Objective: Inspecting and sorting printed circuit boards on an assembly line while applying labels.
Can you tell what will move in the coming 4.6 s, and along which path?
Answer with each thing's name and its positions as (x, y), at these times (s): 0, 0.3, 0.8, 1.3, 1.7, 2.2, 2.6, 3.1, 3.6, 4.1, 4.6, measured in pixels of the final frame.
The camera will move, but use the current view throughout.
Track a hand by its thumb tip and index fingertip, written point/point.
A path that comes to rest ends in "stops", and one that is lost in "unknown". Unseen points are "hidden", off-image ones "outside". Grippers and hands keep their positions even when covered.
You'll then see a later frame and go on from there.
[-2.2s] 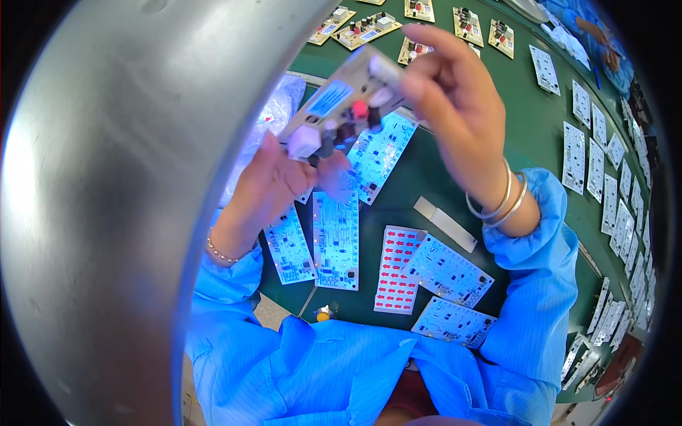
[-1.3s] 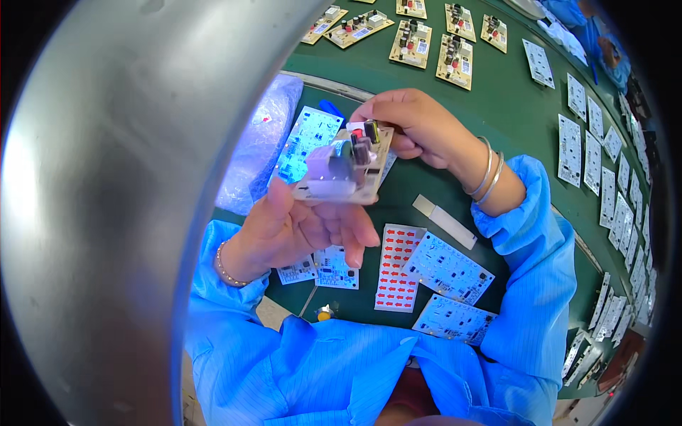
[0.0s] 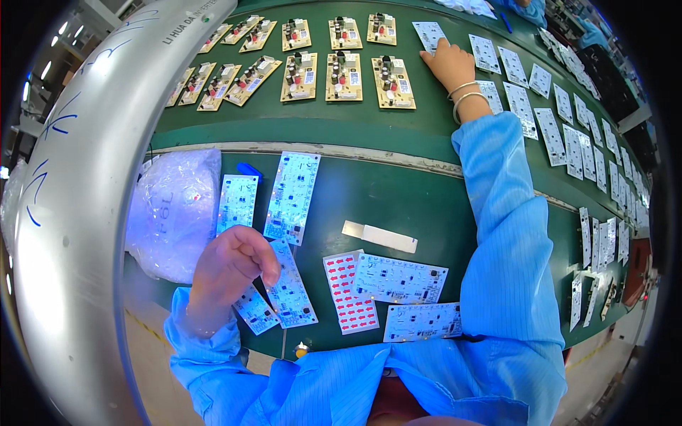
printed circuit board: (429, 36) (346, 56) (245, 212) (234, 217) (239, 218) (249, 209) (239, 224) (238, 222) (264, 250) (399, 21) (405, 44)
left hand: (220, 241)/(260, 248) (224, 254)/(213, 205) (260, 248)/(193, 190) (266, 260)/(174, 229) (250, 264)/(169, 209) (240, 237)/(209, 193) (180, 230)/(254, 208) (175, 240)/(247, 211) (181, 231)/(267, 245) (212, 212)/(258, 224) (226, 227)/(270, 229)
right hand: (426, 54)/(445, 42) (379, 87)/(381, 45) (321, 192)/(269, 153) (317, 192)/(280, 132) (323, 198)/(288, 131) (319, 194)/(287, 139) (309, 197)/(283, 153) (287, 177)/(275, 156) (319, 254)/(289, 213) (414, 30)/(435, 26) (449, 87)/(458, 60)

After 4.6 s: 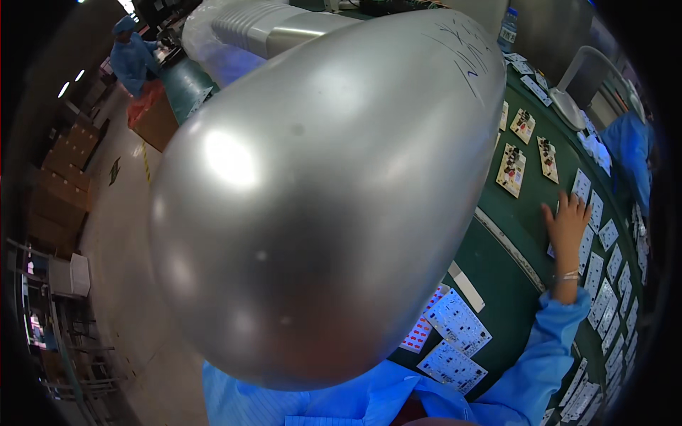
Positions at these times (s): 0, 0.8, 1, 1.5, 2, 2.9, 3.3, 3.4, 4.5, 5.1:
printed circuit board: (556, 241) (445, 205) (440, 204) (447, 195) (434, 183) (426, 181) (388, 204) (391, 203) (526, 187) (523, 186)
printed circuit board: (585, 249) (585, 249) (585, 249) (585, 249) (585, 249) (585, 249) (585, 249) (585, 249) (585, 249) (577, 233)
left hand: (381, 199)/(405, 226) (404, 228)/(411, 170) (396, 226)/(395, 164) (395, 220)/(372, 155) (374, 175)/(396, 189) (363, 161)/(396, 182) (366, 167)/(397, 187) (372, 169)/(393, 191) (365, 166)/(403, 182) (380, 180)/(399, 195)
right hand: (549, 207)/(564, 191) (445, 220)/(434, 194) (438, 225)/(438, 184) (445, 219)/(470, 161) (451, 210)/(463, 165) (458, 203)/(457, 168) (422, 267)/(426, 224) (424, 262)/(427, 221) (539, 207)/(531, 203) (564, 236)/(578, 231)

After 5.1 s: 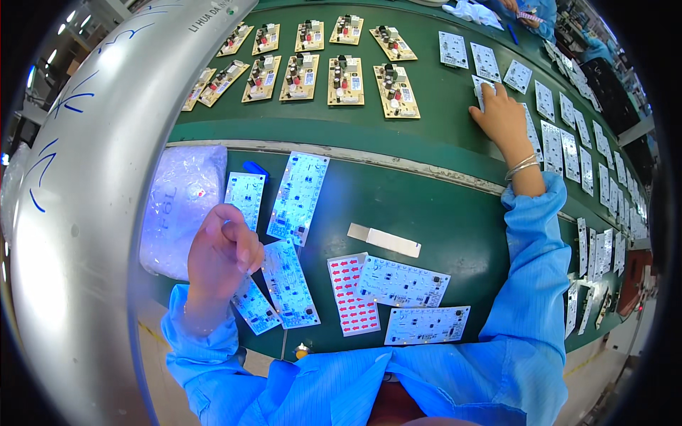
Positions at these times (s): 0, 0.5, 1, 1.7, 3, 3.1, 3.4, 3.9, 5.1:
printed circuit board: (488, 98) (345, 140) (274, 205) (261, 206) (276, 200) (277, 200) (287, 200) (292, 202) (295, 193)
left hand: (209, 217)/(238, 217) (248, 244)/(229, 201) (268, 247)/(224, 191) (264, 250)/(182, 188) (268, 245)/(192, 187) (269, 245)/(192, 188) (275, 249)/(198, 190) (277, 250)/(196, 204) (219, 226)/(248, 192)
right hand: (474, 108)/(488, 94) (364, 172)/(346, 143) (308, 224)/(280, 207) (319, 203)/(306, 135) (327, 206)/(324, 118) (328, 206)/(325, 119) (332, 213)/(329, 127) (335, 215)/(335, 128) (348, 141)/(358, 175)

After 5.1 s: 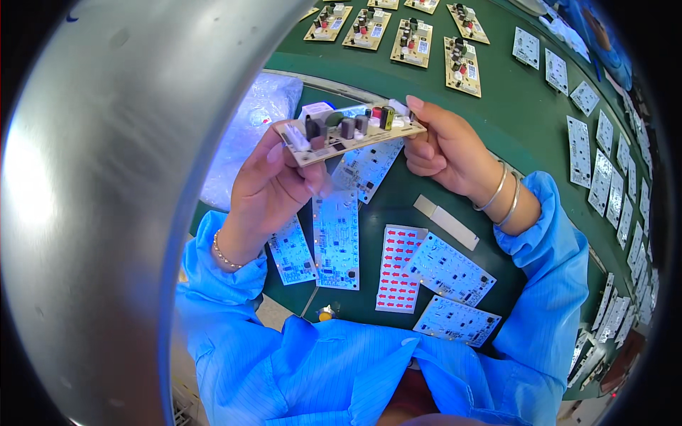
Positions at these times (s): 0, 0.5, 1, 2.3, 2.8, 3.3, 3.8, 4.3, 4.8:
printed circuit board: (350, 132) (376, 154) (327, 152) (498, 77) (479, 74) stops
printed circuit board: (525, 48) (525, 48) (525, 48) (525, 48) (513, 40) (512, 34) (346, 119) (323, 123) (329, 124)
left hand: (266, 146)/(303, 123) (293, 230)/(333, 155) (277, 174)/(285, 103) (247, 119)/(302, 105) (264, 132)/(320, 127) (278, 163)/(312, 148) (323, 164)/(288, 90) (315, 173)/(226, 104) (312, 169)/(234, 95)
right hand: (413, 100)/(416, 135) (405, 115)/(411, 145) (401, 141)/(394, 189) (502, 86)/(493, 94) (496, 49)/(515, 49) (508, 48)/(527, 39) (412, 148)/(399, 99) (398, 143)/(400, 82) (393, 142)/(399, 80)

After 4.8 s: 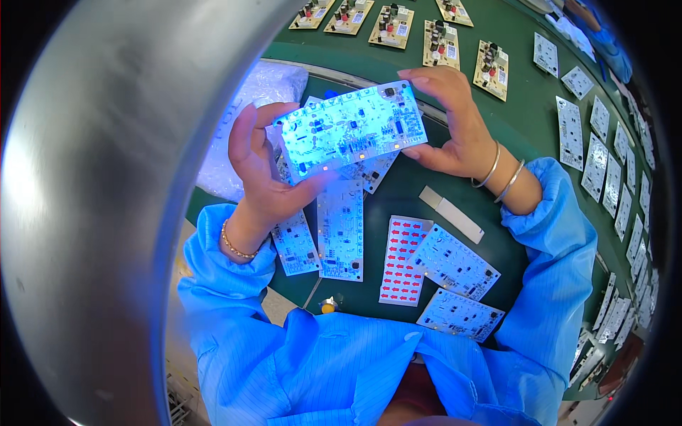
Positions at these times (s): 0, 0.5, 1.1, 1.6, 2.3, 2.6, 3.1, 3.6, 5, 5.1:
printed circuit board: (352, 130) (376, 112) (356, 117) (369, 115) (362, 122) (366, 118) (358, 135) (358, 107) (354, 158) (361, 143)
left hand: (328, 173)/(246, 101) (333, 167)/(265, 87) (326, 167)/(266, 104) (334, 169)/(279, 96) (329, 171)/(286, 104) (323, 166)/(300, 108) (282, 155)/(335, 128) (295, 148)/(351, 126) (290, 136)/(368, 159) (286, 133)/(356, 145)
right hand: (409, 144)/(413, 82) (413, 142)/(425, 78) (399, 147)/(407, 88) (403, 146)/(415, 83) (400, 148)/(405, 86) (404, 153)/(411, 83) (404, 214)/(419, 119) (409, 173)/(419, 70) (395, 118)/(373, 118) (400, 101)/(383, 103)

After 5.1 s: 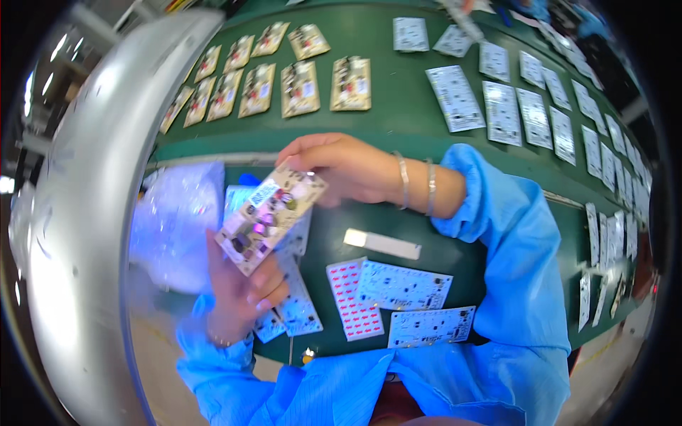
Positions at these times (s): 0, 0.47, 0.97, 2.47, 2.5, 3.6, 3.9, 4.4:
printed circuit board: (271, 217) (366, 29) (354, 31) stops
printed circuit board: hidden hidden (450, 27) (224, 220) (224, 221) (229, 224) (231, 231) (240, 224)
left hand: (208, 231)/(267, 222) (204, 241)/(254, 236) (215, 254)/(254, 248) (182, 264)/(154, 201) (184, 262)/(154, 202) (202, 249)/(171, 197) (204, 266)/(175, 201) (201, 259)/(175, 200)
right hand: (292, 160)/(279, 167) (356, 30)/(356, 30) (438, 31)/(466, 17) (233, 231)/(178, 160) (233, 232)/(177, 161) (239, 237)/(199, 173) (242, 243)/(205, 183) (252, 255)/(218, 186)

